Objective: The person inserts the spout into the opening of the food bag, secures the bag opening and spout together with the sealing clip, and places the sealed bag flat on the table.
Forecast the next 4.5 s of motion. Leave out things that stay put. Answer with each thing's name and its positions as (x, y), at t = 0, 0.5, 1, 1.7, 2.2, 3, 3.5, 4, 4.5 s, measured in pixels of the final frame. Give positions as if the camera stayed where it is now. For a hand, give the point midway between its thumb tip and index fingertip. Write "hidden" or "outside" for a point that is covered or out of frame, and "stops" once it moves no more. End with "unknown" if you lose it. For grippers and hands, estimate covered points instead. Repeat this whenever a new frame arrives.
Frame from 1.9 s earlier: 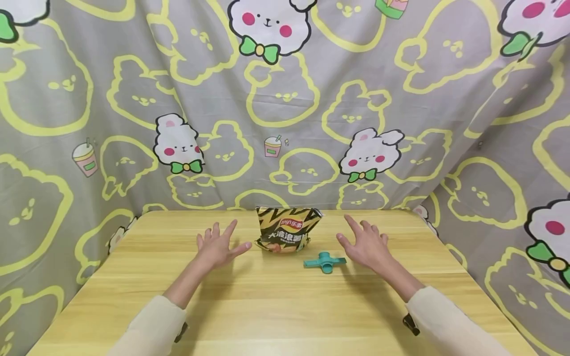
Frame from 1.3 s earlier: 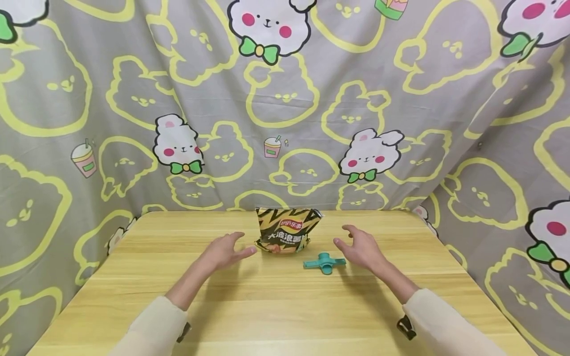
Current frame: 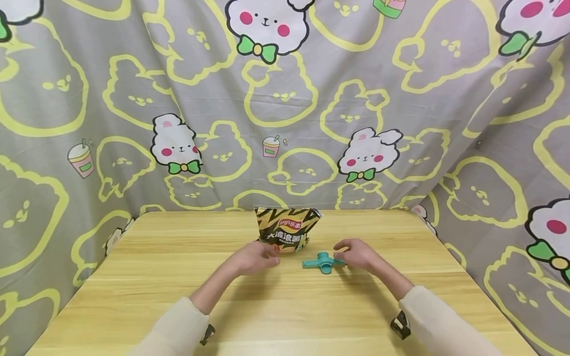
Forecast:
teal plastic spout: (324, 262) (324, 262) (323, 263) (319, 268) (315, 264) (311, 265) stops
teal sealing clip: (322, 263) (322, 263) (321, 263) (317, 269) (313, 264) stops
left hand: (279, 261) (291, 259) (296, 260) stops
right hand: (336, 255) (334, 259) (336, 266) (333, 270) (328, 268) (324, 269) (324, 270) (323, 269) (313, 259)

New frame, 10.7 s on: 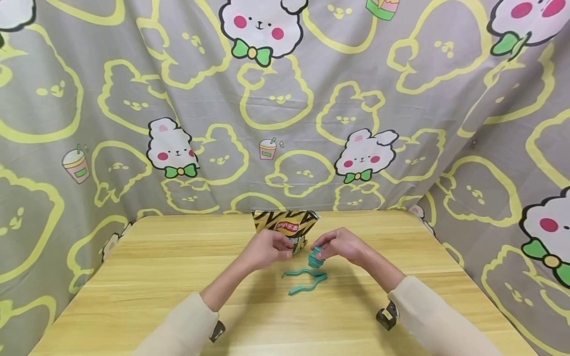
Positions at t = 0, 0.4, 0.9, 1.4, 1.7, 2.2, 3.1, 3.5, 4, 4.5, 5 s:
teal plastic spout: (316, 258) (315, 255) (315, 255) (315, 255) (315, 255) (315, 254) (324, 233) (325, 219) (321, 211) stops
left hand: (293, 254) (297, 234) (297, 205) (296, 211) (294, 211) stops
right hand: (315, 254) (314, 252) (314, 251) (314, 251) (313, 250) (314, 250) (323, 230) (325, 215) (323, 208) (320, 211) (319, 214)

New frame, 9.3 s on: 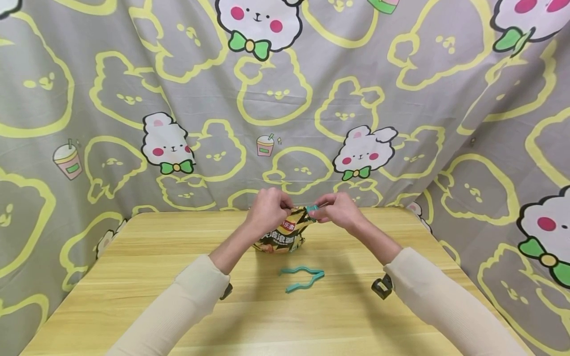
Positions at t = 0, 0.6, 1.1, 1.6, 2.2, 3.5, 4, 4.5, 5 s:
right hand: (311, 212) (312, 214) (315, 214) (314, 215) (316, 214) (320, 266) (316, 279) (315, 283) (316, 284)

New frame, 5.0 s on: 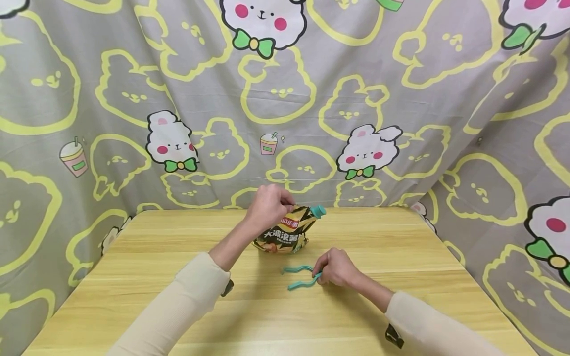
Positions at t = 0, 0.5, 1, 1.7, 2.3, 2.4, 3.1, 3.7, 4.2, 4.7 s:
teal sealing clip: (306, 276) (307, 273) (312, 262) (324, 245) (331, 227) (330, 226) (325, 222) (320, 219) (313, 215) (311, 212)
right hand: (318, 283) (320, 279) (326, 271) (338, 255) (344, 239) (344, 237) (336, 233) (330, 231) (325, 228) (322, 225)

